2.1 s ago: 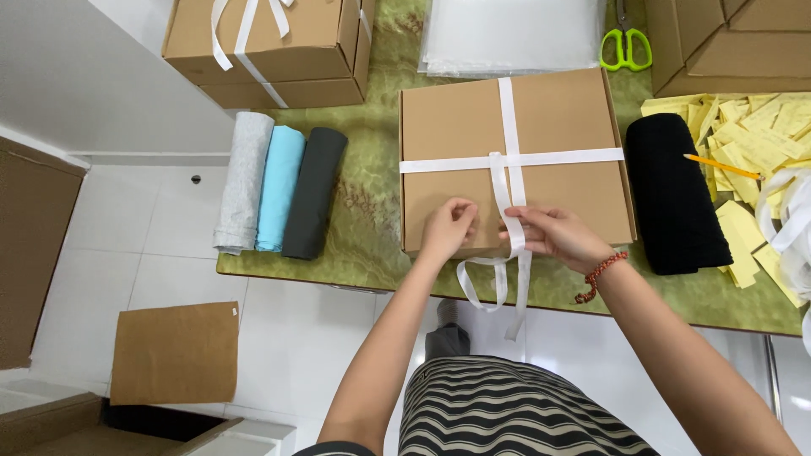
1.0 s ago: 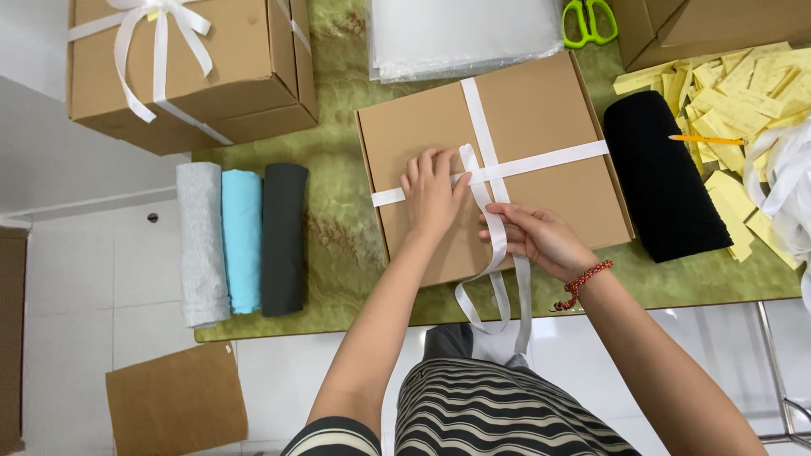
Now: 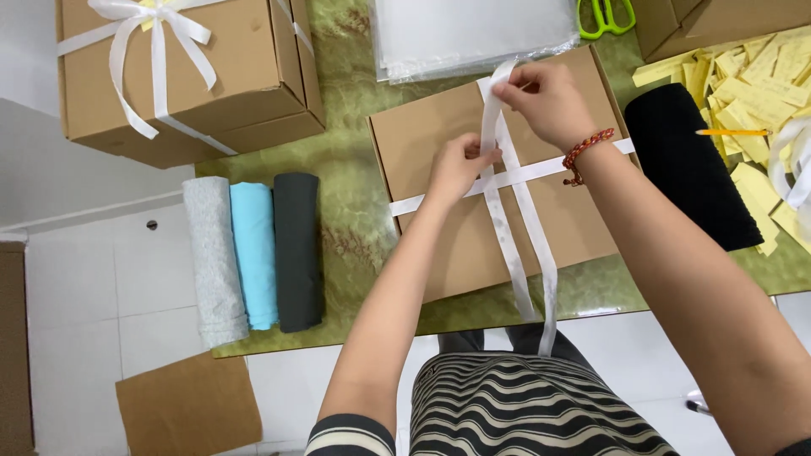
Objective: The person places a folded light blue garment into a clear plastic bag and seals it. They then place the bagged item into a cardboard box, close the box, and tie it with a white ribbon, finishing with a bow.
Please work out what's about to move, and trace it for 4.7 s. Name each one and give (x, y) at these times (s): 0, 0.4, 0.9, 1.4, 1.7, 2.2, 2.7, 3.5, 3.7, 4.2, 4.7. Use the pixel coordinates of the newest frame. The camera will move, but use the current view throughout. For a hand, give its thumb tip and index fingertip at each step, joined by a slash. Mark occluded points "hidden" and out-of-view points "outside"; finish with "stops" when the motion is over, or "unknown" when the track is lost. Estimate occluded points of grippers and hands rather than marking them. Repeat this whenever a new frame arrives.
white ribbon: (501, 177) (503, 188) (506, 193) (504, 191) (508, 188) (513, 184) (508, 183) (499, 204) (497, 212) (490, 220) (492, 218)
left hand: (498, 156)/(491, 152) (488, 104)/(478, 118) (515, 215)/(506, 217) (517, 216)/(513, 218) (513, 211)/(509, 206) (524, 201)/(520, 211) (500, 205)/(499, 210) (477, 216)/(495, 204) (476, 220)/(493, 210) (465, 223)/(488, 218) (466, 223)/(494, 216)
right hand: (501, 89)/(504, 96) (496, 156)/(493, 152) (481, 141)/(486, 147) (476, 141)/(484, 149) (493, 129)/(491, 129) (495, 120)/(497, 128) (520, 110)/(515, 114) (653, 155)/(668, 145) (633, 192)/(675, 145) (522, 231)/(534, 232) (542, 217)/(549, 228)

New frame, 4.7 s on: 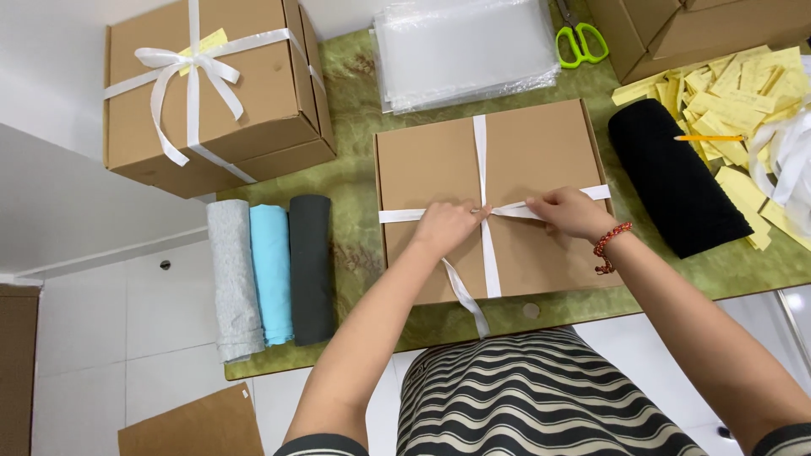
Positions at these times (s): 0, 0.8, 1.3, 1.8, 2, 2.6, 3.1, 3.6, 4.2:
white ribbon: (487, 212) (486, 226) (494, 233) (503, 234) (503, 237) (501, 247) (508, 240) stops
left hand: (464, 218)/(489, 211) (469, 235)/(457, 238) (457, 228)/(444, 241) (499, 208)/(496, 222) (509, 212)/(505, 227) (506, 230)/(508, 236) (504, 228)/(510, 231) (504, 234)/(513, 228) (505, 244)/(513, 227)
right hand: (531, 205)/(539, 219) (538, 203)/(540, 224) (516, 198)/(528, 215) (520, 205)/(529, 219) (522, 215)/(530, 228) (518, 229)/(510, 234) (523, 226)/(512, 226) (521, 234)/(509, 223) (515, 235)/(519, 206)

